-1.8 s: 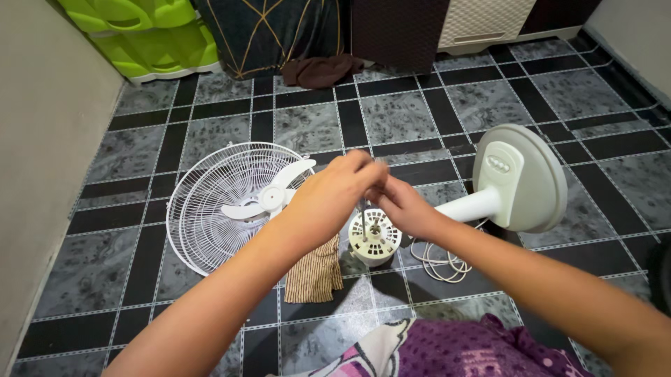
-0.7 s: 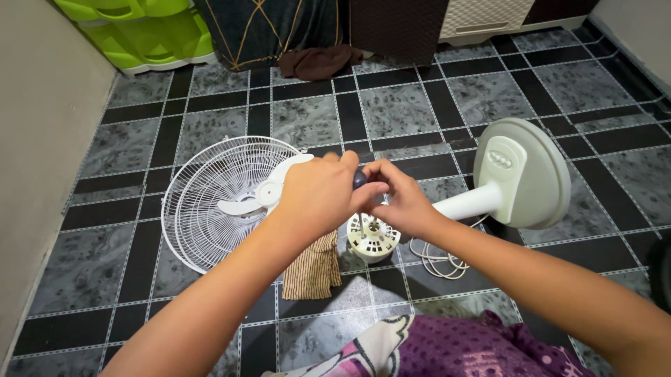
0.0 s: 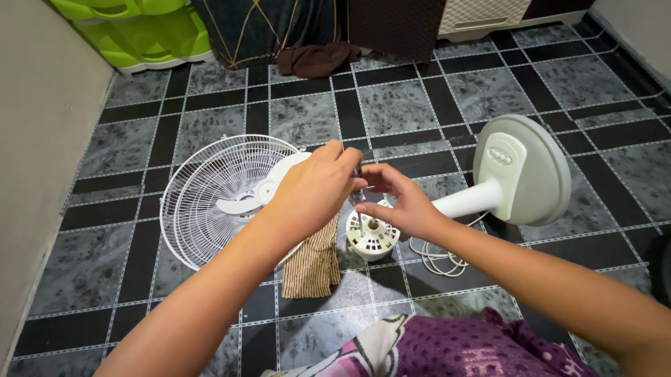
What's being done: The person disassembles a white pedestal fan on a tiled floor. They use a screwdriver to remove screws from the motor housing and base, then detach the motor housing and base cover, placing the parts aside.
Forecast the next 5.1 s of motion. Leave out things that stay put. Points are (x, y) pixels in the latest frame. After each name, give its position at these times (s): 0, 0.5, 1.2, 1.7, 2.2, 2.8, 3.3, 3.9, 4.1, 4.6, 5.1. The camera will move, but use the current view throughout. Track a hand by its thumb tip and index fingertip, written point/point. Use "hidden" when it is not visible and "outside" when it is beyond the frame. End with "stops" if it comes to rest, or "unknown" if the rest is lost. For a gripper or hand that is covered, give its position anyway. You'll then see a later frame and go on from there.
black-handled screwdriver: (358, 195) (353, 190) (267, 143) (229, 152) (209, 161) (211, 176) (231, 170) (326, 177) (354, 181) (371, 189) (379, 192)
small metal screw: hidden (363, 234) (346, 210) (330, 207) hidden hidden hidden hidden hidden hidden hidden
left hand: (362, 186)/(351, 168) (352, 171)/(348, 150) (206, 81)/(205, 82) (150, 98)/(167, 110) (133, 118)/(149, 127) (145, 136)/(157, 146) (176, 122)/(184, 130) (311, 143)/(307, 133) (351, 151)/(344, 137) (375, 161)/(370, 146) (386, 170)/(381, 152)
right hand: (359, 210)/(358, 173) (363, 203)/(356, 175) (368, 191)/(344, 201) (337, 210)/(327, 199) (318, 227)/(313, 222) (326, 276)/(320, 261) (342, 273)/(328, 257) (398, 247)/(392, 236) (399, 228)/(394, 204) (373, 211)/(367, 196) (377, 217)/(369, 214)

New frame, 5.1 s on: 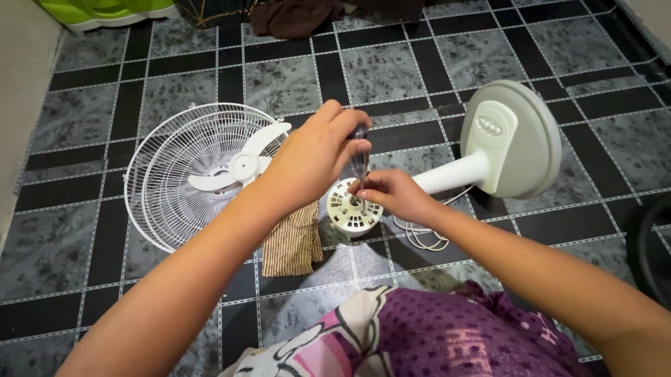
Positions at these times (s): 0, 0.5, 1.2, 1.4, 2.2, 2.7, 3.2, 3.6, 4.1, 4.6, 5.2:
black-handled screwdriver: (361, 170) (366, 173) (374, 182) (375, 182) (377, 182) (376, 191) (370, 176) (380, 187) (386, 185) (391, 182) (382, 180)
left hand: (367, 146)/(362, 126) (345, 152)/(384, 135) (389, 171)/(409, 151) (371, 176)/(412, 144) (388, 161)/(400, 139) (376, 187)/(416, 169) (380, 156)/(386, 129) (378, 176)/(404, 134) (401, 188)/(385, 169) (398, 194)/(392, 159) (381, 169)/(370, 155)
right hand: (359, 196)/(351, 192) (361, 197)/(356, 194) (366, 200)/(367, 197) (364, 198)/(377, 198) (365, 202)/(376, 200) (365, 206)/(370, 192) (353, 200)/(372, 195) (358, 202)/(365, 178) (363, 179)/(371, 178) (378, 197)/(368, 189) (375, 174)/(373, 154)

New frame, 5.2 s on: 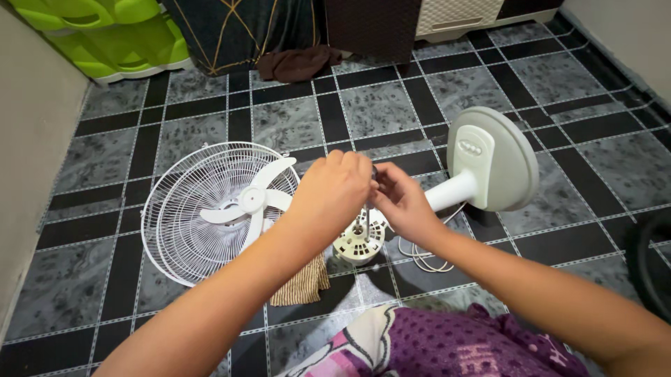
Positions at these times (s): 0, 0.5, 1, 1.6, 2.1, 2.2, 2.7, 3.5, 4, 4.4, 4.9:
black-handled screwdriver: (370, 197) (366, 212) (365, 201) (368, 202) (365, 201) (366, 199) (367, 198) (359, 202) (365, 194) (366, 200) (364, 200)
left hand: (368, 187)/(358, 175) (404, 190)/(375, 164) (372, 193)/(358, 171) (378, 208)/(364, 176) (367, 196)/(361, 167) (370, 198)/(362, 167) (368, 187)/(349, 167) (369, 200)/(385, 164) (391, 201)/(361, 168) (388, 195)/(358, 174) (370, 184)/(373, 161)
right hand: (365, 192)/(362, 175) (364, 194)/(374, 166) (366, 205)/(364, 190) (365, 206)/(367, 181) (365, 214)/(366, 178) (366, 200)/(364, 182) (369, 198)/(364, 170) (367, 198)/(358, 181) (365, 208)/(366, 184) (363, 213)/(371, 177) (367, 202)/(370, 170)

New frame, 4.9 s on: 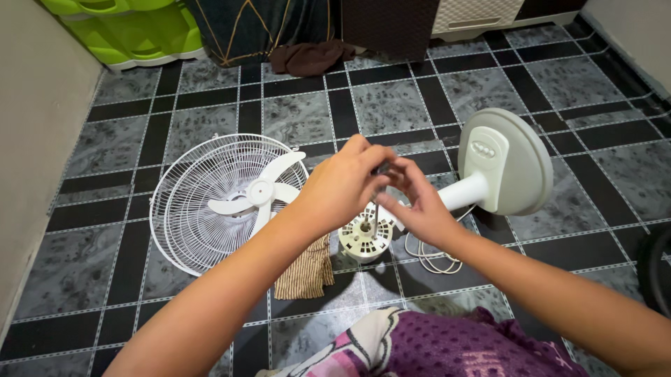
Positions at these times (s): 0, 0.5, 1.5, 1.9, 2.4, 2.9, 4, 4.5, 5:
black-handled screwdriver: (377, 197) (376, 197) (374, 194) (371, 189) (336, 158) (280, 151) (218, 207) (222, 207) (252, 183)
small metal screw: hidden hidden hidden (373, 236) (394, 226) (375, 211) (299, 233) hidden hidden
left hand: (385, 182)/(389, 159) (384, 189)/(393, 162) (389, 181)/(376, 162) (382, 171)/(369, 153) (299, 105)/(295, 103) (210, 95)/(221, 110) (155, 175)/(166, 186) (164, 177)/(173, 188) (192, 146)/(202, 155)
right hand: (381, 200)/(384, 167) (378, 197)/(375, 176) (380, 195)/(381, 169) (384, 190)/(375, 171) (406, 192)/(380, 210) (388, 180)/(354, 205) (309, 237)/(303, 233) (320, 274)/(316, 263) (335, 276)/(328, 268)

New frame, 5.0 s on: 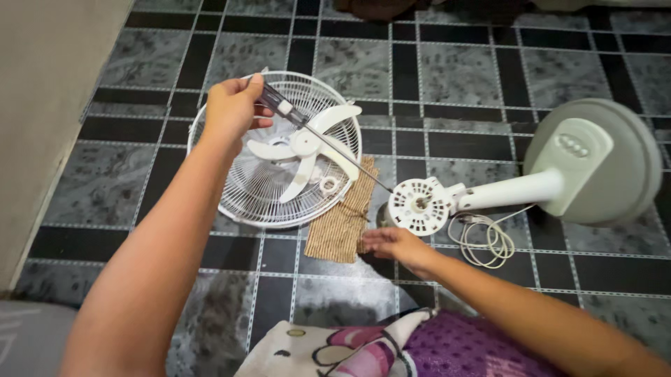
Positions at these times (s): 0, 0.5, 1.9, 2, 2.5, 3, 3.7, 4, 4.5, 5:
black-handled screwdriver: (316, 132) (417, 124) (453, 150) (454, 151) (479, 159) (496, 179) (493, 184) (486, 177) (492, 166) (492, 168)
left hand: (258, 74)/(266, 88) (386, 63)/(376, 60) (479, 125)/(483, 98) (485, 126)/(491, 99) (514, 145)/(544, 115) (519, 171)/(542, 140) (505, 169)/(528, 145) (525, 160)/(504, 144) (513, 154)/(561, 113) (546, 146)/(492, 133)
right hand: (377, 247)/(368, 237) (453, 233)/(445, 226) (440, 183)/(434, 178) (440, 184)/(436, 180) (448, 186)/(446, 179) (471, 176)/(483, 158) (473, 178)/(476, 165) (465, 175)/(472, 162) (487, 150)/(484, 127) (480, 163)/(513, 128)

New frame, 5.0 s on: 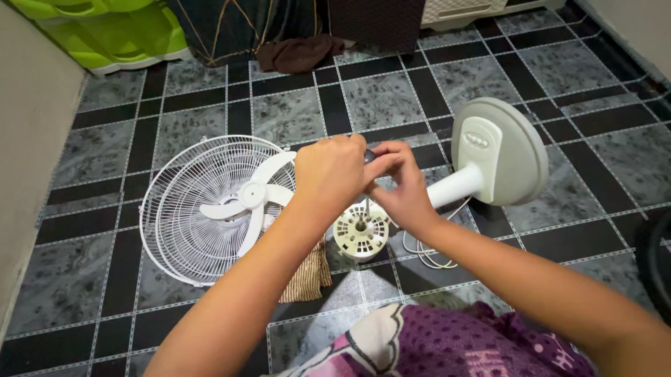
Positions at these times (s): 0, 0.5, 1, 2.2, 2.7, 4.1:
left hand: (395, 160)/(354, 159) (370, 163)/(374, 149) (378, 166)/(397, 139) (397, 171)/(374, 146) (394, 180)/(368, 159) (396, 176)/(386, 143)
right hand: (363, 183)/(377, 150) (375, 173)/(372, 146) (372, 177)/(372, 158) (369, 186)/(375, 151) (366, 190)/(374, 158) (378, 188)/(372, 169)

